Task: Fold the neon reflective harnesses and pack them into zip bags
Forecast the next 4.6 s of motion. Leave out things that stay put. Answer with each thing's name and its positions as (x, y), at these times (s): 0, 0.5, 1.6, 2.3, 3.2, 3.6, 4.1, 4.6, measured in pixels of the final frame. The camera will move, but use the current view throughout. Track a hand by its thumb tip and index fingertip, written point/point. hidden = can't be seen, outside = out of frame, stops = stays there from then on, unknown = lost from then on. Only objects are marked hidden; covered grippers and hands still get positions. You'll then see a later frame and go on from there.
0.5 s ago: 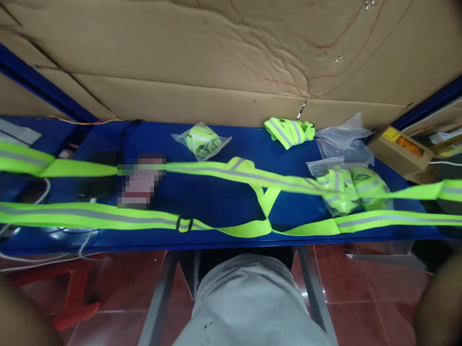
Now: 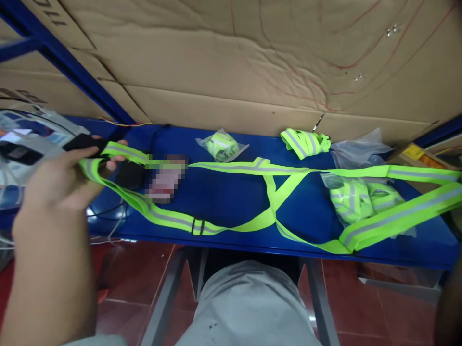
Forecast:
neon reflective harness with black buckle: (271, 195) (270, 196) (262, 198) (262, 190) (273, 194) (272, 195) (271, 191) (285, 126)
left hand: (108, 154)/(110, 148) (165, 151)/(138, 108) (258, 170)/(264, 148) (270, 192)/(274, 145) (266, 196)/(280, 181) (278, 189)/(277, 178) (275, 182)/(278, 163) (317, 132)/(324, 100)

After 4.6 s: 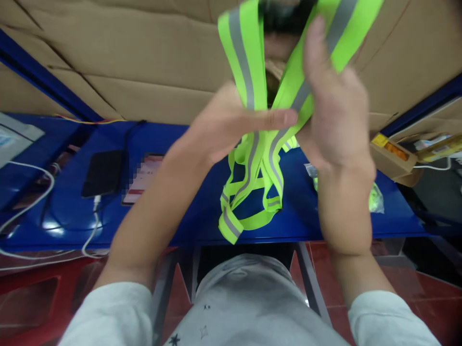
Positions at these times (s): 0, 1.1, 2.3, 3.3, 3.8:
neon reflective harness with black buckle: (269, 115) (245, 165) (244, 151) (252, 144) (254, 146)
left hand: (298, 120)/(303, 89) (274, 159)/(277, 142) (280, 148)/(275, 149) (270, 173)/(277, 167) (281, 141)/(279, 139)
right hand: (297, 33)/(256, 71) (264, 107)/(269, 115) (239, 129)/(246, 119) (242, 150)/(241, 105) (252, 95)/(271, 122)

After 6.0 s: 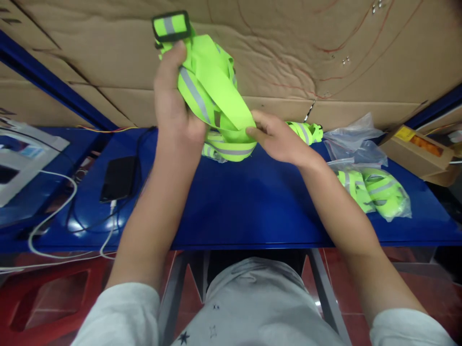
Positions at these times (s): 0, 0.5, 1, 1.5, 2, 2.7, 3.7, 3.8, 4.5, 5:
neon reflective harness with black buckle: (207, 88) (216, 73) (234, 104) (251, 85) (274, 95) (279, 100) (281, 140) (280, 139) (273, 138) (268, 121)
left hand: outside/(215, 61) (225, 60)/(179, 9) (234, 73)/(250, 67) (243, 84)/(251, 46) (270, 92)/(276, 84) (267, 103)/(268, 85) (267, 154)/(271, 137) (268, 156)/(271, 136) (260, 142)/(266, 121) (265, 124)/(264, 108)

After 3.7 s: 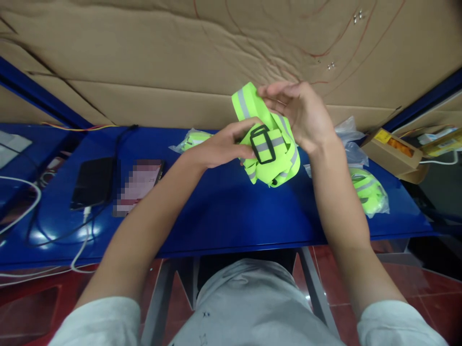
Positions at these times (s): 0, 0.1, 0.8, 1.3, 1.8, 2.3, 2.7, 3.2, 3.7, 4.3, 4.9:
neon reflective harness with black buckle: (271, 142) (270, 141) (263, 140) (258, 123) (242, 122) (238, 127) (248, 123) (392, 129) (392, 126) (287, 209) (278, 213)
clear plastic zip bag: (346, 131) (346, 131) (346, 131) (346, 131) (346, 131) (346, 131) (346, 131) (346, 131) (357, 128) (263, 171) (250, 184)
left hand: (257, 156)/(261, 139) (258, 159)/(261, 138) (250, 144)/(255, 123) (254, 125)/(254, 109) unknown
right hand: (276, 91)/(266, 90) (277, 82)/(266, 79) (257, 89)/(262, 113) (262, 89)/(249, 93) (233, 146)/(232, 90) (227, 150)/(230, 104) (234, 139)/(236, 102) (390, 119)/(392, 119) (392, 121)/(398, 110) (290, 232)/(267, 193) (283, 230)/(259, 208)

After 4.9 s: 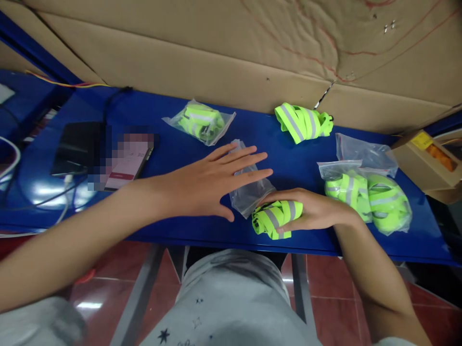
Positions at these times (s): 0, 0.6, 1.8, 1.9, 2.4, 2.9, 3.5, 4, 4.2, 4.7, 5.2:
neon reflective harness with black buckle: (276, 217) (271, 215) (274, 198) (273, 198) (273, 186) (263, 181) (259, 183) (252, 184) (254, 184) (245, 195) hidden
clear plastic zip bag: (247, 183) (231, 183) (216, 181) (217, 181) (217, 178) (214, 173) (223, 171) (233, 177) (236, 178) (238, 194) (229, 192)
left hand: (231, 216)/(267, 175) (222, 211)/(254, 178) (254, 203)/(264, 173) (256, 201)/(267, 174) (266, 201)/(266, 164) (260, 191)/(265, 149) (257, 199)/(272, 143) (254, 200)/(253, 168) (257, 200)/(257, 168) (269, 192)/(259, 177) (257, 215)/(263, 196)
right hand: (278, 238)/(255, 207) (264, 224)/(252, 201) (264, 196)/(269, 184) (262, 200)/(269, 181) (269, 189)/(273, 168) (260, 188)/(260, 170) (267, 183)/(255, 172) (267, 180)/(258, 182) (264, 180)/(262, 191) (271, 185)/(251, 182) (257, 222)/(239, 213)

